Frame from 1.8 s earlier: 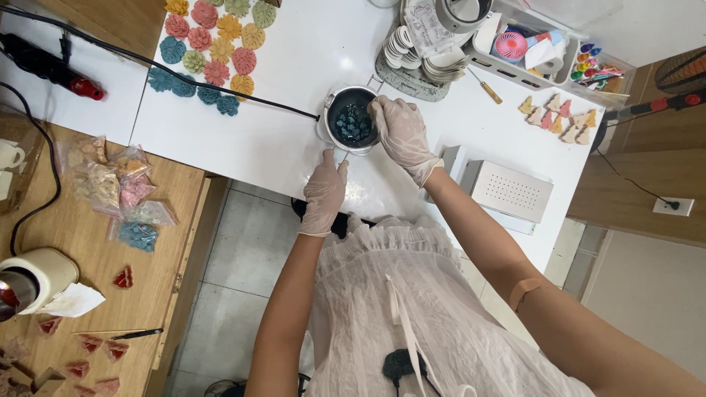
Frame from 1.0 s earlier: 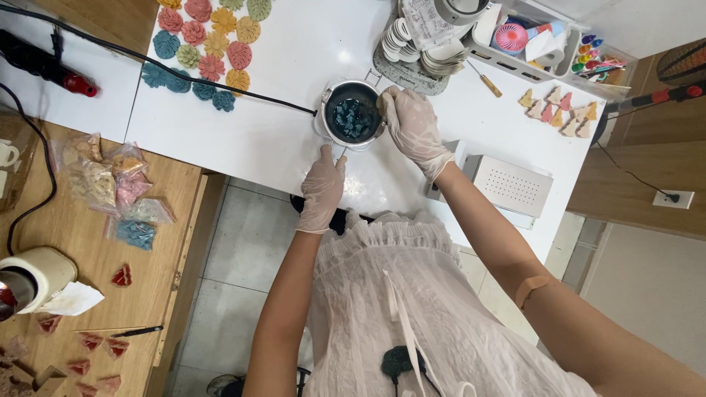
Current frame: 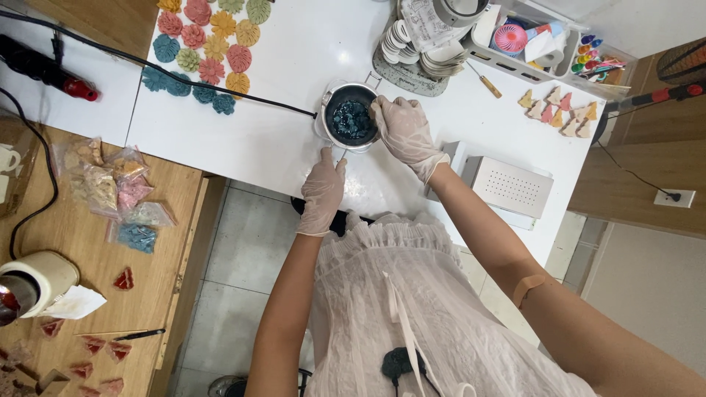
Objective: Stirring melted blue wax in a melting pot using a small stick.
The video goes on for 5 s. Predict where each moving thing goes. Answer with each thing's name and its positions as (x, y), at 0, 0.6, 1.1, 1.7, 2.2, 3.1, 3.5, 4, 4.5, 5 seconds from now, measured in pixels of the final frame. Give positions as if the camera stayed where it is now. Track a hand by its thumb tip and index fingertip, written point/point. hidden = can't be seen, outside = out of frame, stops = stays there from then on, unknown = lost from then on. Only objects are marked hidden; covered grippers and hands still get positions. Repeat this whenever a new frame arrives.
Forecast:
small steel melting pot: (352, 117) (352, 116) (353, 116) (351, 115) (350, 114) (355, 118) (354, 119) (363, 116) stops
small wooden stirring stick: (373, 108) (376, 106) (379, 108) (375, 110) (377, 101) (382, 98) (387, 109) (383, 120) (386, 126) (392, 116)
left hand: (344, 161)/(328, 153) (344, 161)/(329, 155) (344, 161)/(328, 155) (343, 161)/(328, 155) (341, 161)/(328, 154) (343, 164)/(326, 153) (328, 155)/(316, 140) (324, 158)/(321, 121) (310, 157)/(321, 128) (322, 161)/(317, 126)
right hand: (375, 106)/(378, 108) (381, 101)/(380, 108) (380, 106)/(380, 112) (378, 107)/(376, 116) (383, 100)/(382, 104) (389, 99)/(382, 107) (390, 104)/(386, 111) (393, 121)/(385, 117) (394, 119)/(386, 125) (397, 118)/(392, 117)

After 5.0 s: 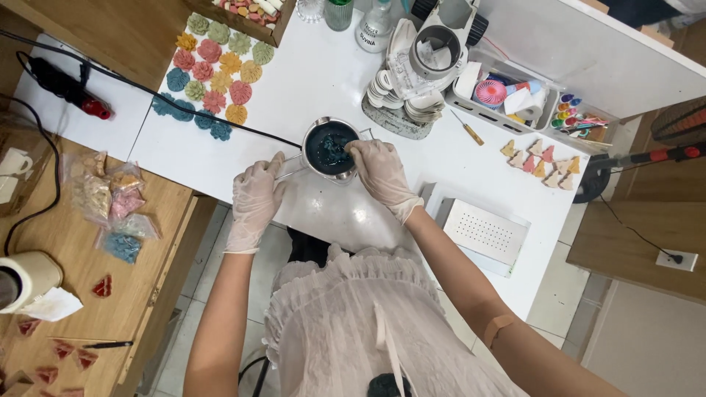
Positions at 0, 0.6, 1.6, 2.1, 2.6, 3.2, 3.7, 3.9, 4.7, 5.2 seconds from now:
left hand: (284, 186)/(281, 153) (288, 183)/(286, 149) (293, 177)/(304, 150) (297, 177)/(307, 150) (298, 177)/(305, 149) (299, 179)/(307, 150) (298, 180)/(307, 151) (298, 180)/(307, 151) (300, 184)/(306, 153) (301, 185)/(307, 154)
right hand: (351, 151)/(348, 150) (361, 149)/(359, 153) (343, 148)/(341, 150) (345, 133)/(343, 143) (347, 132)/(345, 141) (357, 133)/(351, 143) (354, 135)/(349, 144) (354, 136)/(351, 146) (349, 140)/(347, 150) (343, 135)/(341, 143)

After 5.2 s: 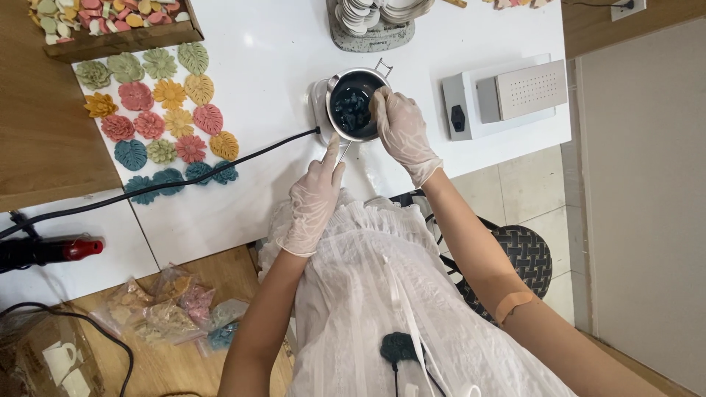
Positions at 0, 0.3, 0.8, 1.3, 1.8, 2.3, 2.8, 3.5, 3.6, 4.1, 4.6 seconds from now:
small wooden stirring stick: (374, 105) (380, 94) (376, 96) (369, 94) (363, 95) (371, 105) (365, 106) (386, 113) (377, 116) (381, 111) (389, 105)
right hand: (375, 97)/(374, 106) (383, 86)/(381, 97) (380, 89)/(378, 100) (376, 88)/(373, 96) (371, 90)/(366, 91) (374, 97)/(372, 111) (370, 100)/(367, 106) (397, 104)/(387, 107) (393, 105)/(379, 111) (397, 98)/(382, 109) (400, 101)/(386, 106)

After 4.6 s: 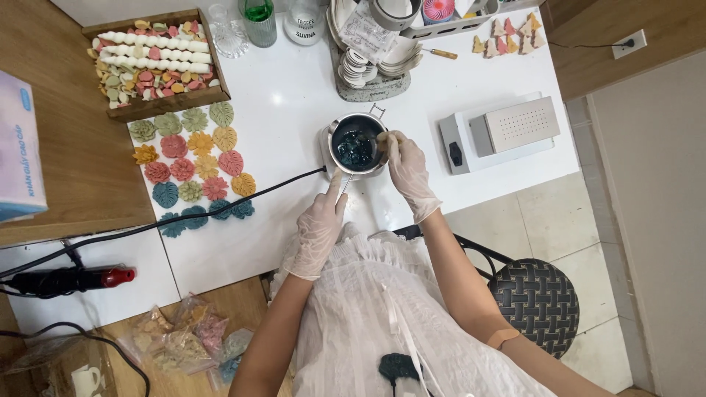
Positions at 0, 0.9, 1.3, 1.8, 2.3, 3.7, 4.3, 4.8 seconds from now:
small wooden stirring stick: (381, 141) (358, 144) (362, 129) (365, 135) (370, 127) (384, 137) (376, 139) (376, 137)
right hand: (389, 136)/(379, 143) (366, 135)/(364, 143) (366, 126)/(366, 131) (365, 126)/(370, 136) (364, 124)/(368, 131) (387, 134)/(387, 137) (379, 134)/(380, 140) (376, 135)/(381, 136)

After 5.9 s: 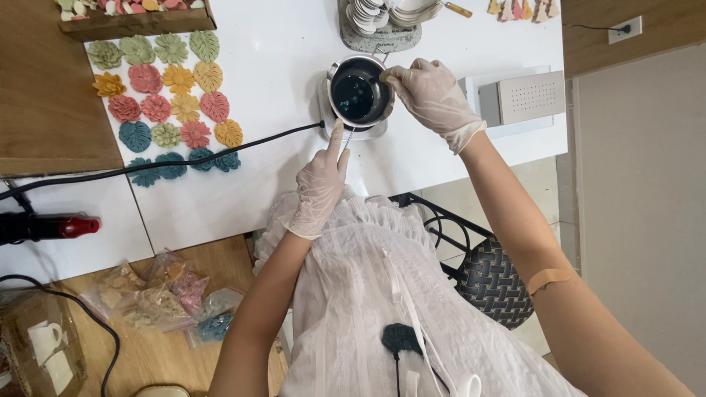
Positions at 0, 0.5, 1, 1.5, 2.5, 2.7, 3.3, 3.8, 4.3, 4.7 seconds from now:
small steel melting pot: (361, 92) (359, 90) (358, 91) (358, 90) (376, 94) (368, 92) (365, 98) (366, 94) stops
small wooden stirring stick: (382, 78) (387, 77) (372, 91) (378, 91) (398, 78) (383, 77) (391, 85) (383, 67) (388, 81) (396, 105)
left hand: (348, 155)/(337, 120) (349, 152)/(336, 119) (350, 155)/(338, 120) (348, 153)/(338, 120) (347, 151)/(346, 111) (349, 147)/(340, 130) (345, 148)/(343, 160) (347, 138)/(338, 157) (348, 145)/(340, 163) (355, 142)/(350, 159)
right hand: (391, 83)/(390, 79) (385, 79)/(393, 75) (377, 89)/(374, 96) (381, 95)/(379, 91) (394, 79)/(394, 87) (390, 80)/(381, 84) (393, 81)/(390, 89) (384, 72)/(383, 73) (388, 80)/(389, 81) (394, 109)/(395, 110)

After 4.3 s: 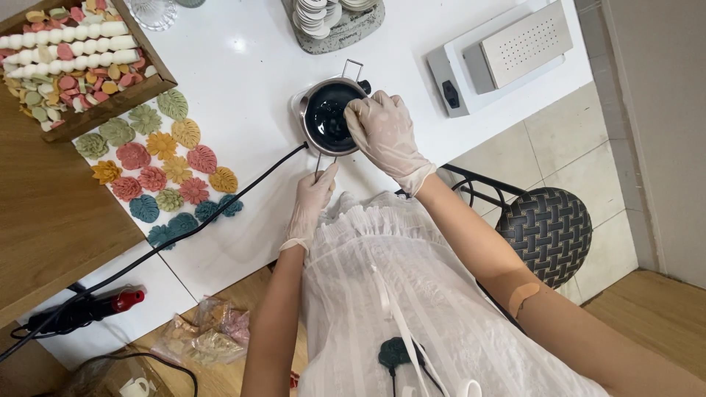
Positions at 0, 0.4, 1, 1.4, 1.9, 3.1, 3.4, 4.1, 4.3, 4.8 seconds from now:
small wooden stirring stick: (349, 112) (365, 130) (360, 132) (363, 126) (357, 132) (346, 140) (349, 143) (342, 141) (337, 141) (356, 122)
left hand: (335, 167)/(330, 187) (342, 158)/(342, 177) (345, 155)/(343, 177) (347, 155)/(351, 173) (345, 154)/(347, 176) (344, 156)/(342, 178) (345, 156)/(343, 176) (341, 162)/(343, 177) (339, 164)/(343, 182) (342, 164)/(346, 175)
right hand: (347, 113)/(350, 111) (364, 136)/(366, 136) (360, 137)/(361, 138) (362, 129)/(364, 130) (361, 129)/(358, 133) (352, 139)/(350, 143) (354, 138)/(352, 144) (343, 142)/(347, 142) (338, 144)/(339, 142) (366, 122)/(366, 122)

